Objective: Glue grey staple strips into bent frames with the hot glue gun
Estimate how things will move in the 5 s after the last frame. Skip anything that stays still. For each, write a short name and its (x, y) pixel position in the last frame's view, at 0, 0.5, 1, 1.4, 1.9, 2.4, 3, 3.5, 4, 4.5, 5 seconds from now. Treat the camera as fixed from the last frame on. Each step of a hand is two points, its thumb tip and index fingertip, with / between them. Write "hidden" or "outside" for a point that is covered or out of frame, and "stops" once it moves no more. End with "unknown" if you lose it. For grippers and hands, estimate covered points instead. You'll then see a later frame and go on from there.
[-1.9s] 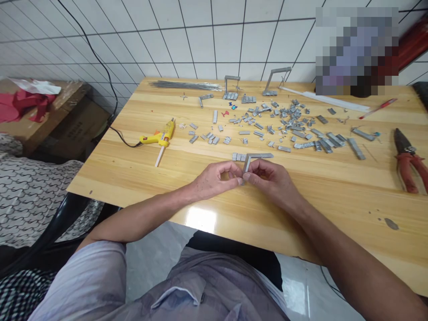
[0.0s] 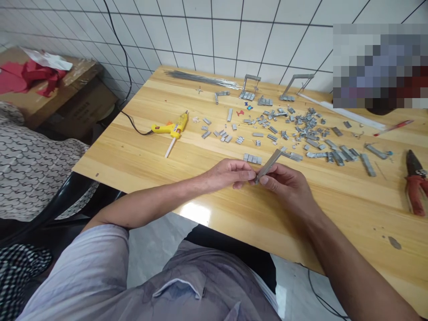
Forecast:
L-shaped grey staple strip frame: (274, 158) (279, 156) (282, 153) (269, 160) (256, 168) (253, 176) (246, 184) (249, 180) (249, 180) (249, 180) (250, 175)
left hand: (261, 176)/(254, 181) (260, 176)/(254, 179) (244, 164)/(239, 167) (263, 168)/(258, 151) (263, 160)/(254, 163) (259, 170)/(252, 172) (254, 175)/(253, 178) (244, 162)/(252, 166) (332, 237)/(331, 227) (242, 178)/(247, 177) (243, 179)/(244, 175)
right hand: (259, 178)/(261, 181) (258, 177)/(259, 176) (264, 172)/(266, 174) (259, 184)/(262, 186) (263, 182)/(270, 193) (283, 164)/(280, 165) (281, 162)/(280, 163) (286, 164)/(277, 162) (276, 168)/(271, 162) (267, 180)/(261, 180) (266, 175)/(260, 179)

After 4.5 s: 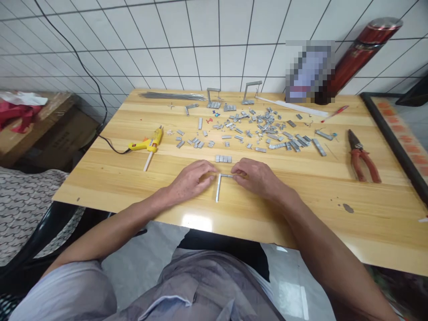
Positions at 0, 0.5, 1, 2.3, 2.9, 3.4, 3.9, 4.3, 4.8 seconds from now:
L-shaped grey staple strip frame: (220, 179) (222, 173) (224, 174) (223, 173) (223, 173) (223, 173) (223, 173) (223, 170) (231, 171)
yellow hot glue gun: (152, 143) (152, 143) (152, 143) (152, 143) (152, 143) (155, 141) (161, 140) (163, 143) (170, 150)
left hand: (213, 177)/(218, 175) (216, 178)/(216, 174) (219, 176)/(218, 174) (208, 171)/(216, 171) (191, 153)/(198, 155) (146, 149)/(152, 139) (154, 147)/(159, 139) (157, 149)/(161, 142) (163, 154)/(165, 148)
right hand: (237, 175)/(232, 176) (236, 171)/(233, 176) (239, 171)/(237, 169) (247, 155)/(246, 156) (247, 156)/(245, 155) (243, 160)/(240, 157) (231, 172)/(222, 158) (220, 171)/(217, 168) (233, 165)/(234, 165)

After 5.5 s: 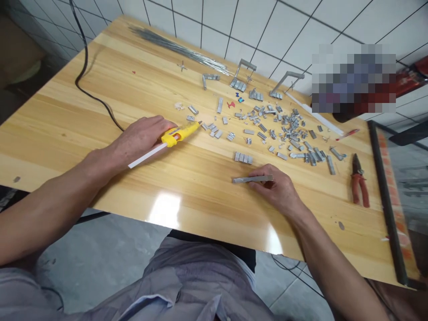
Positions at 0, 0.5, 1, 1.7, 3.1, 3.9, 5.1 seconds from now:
yellow hot glue gun: (178, 135) (202, 175) (210, 177) stops
left hand: (175, 138)/(175, 133) (200, 173)/(199, 170) (207, 178)/(207, 175) stops

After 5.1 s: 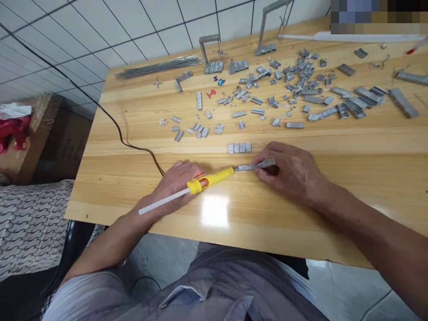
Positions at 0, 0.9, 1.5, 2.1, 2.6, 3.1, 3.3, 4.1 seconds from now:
yellow hot glue gun: (207, 180) (208, 180) (209, 179) (210, 179) (201, 176) (205, 177) (206, 175) (206, 169)
left hand: (204, 181)/(204, 181) (204, 181)/(203, 182) (205, 180)/(203, 181) (208, 182)/(205, 181) (199, 181)/(193, 184) (203, 181)/(196, 183) (204, 180)/(197, 183) (205, 178)/(203, 178)

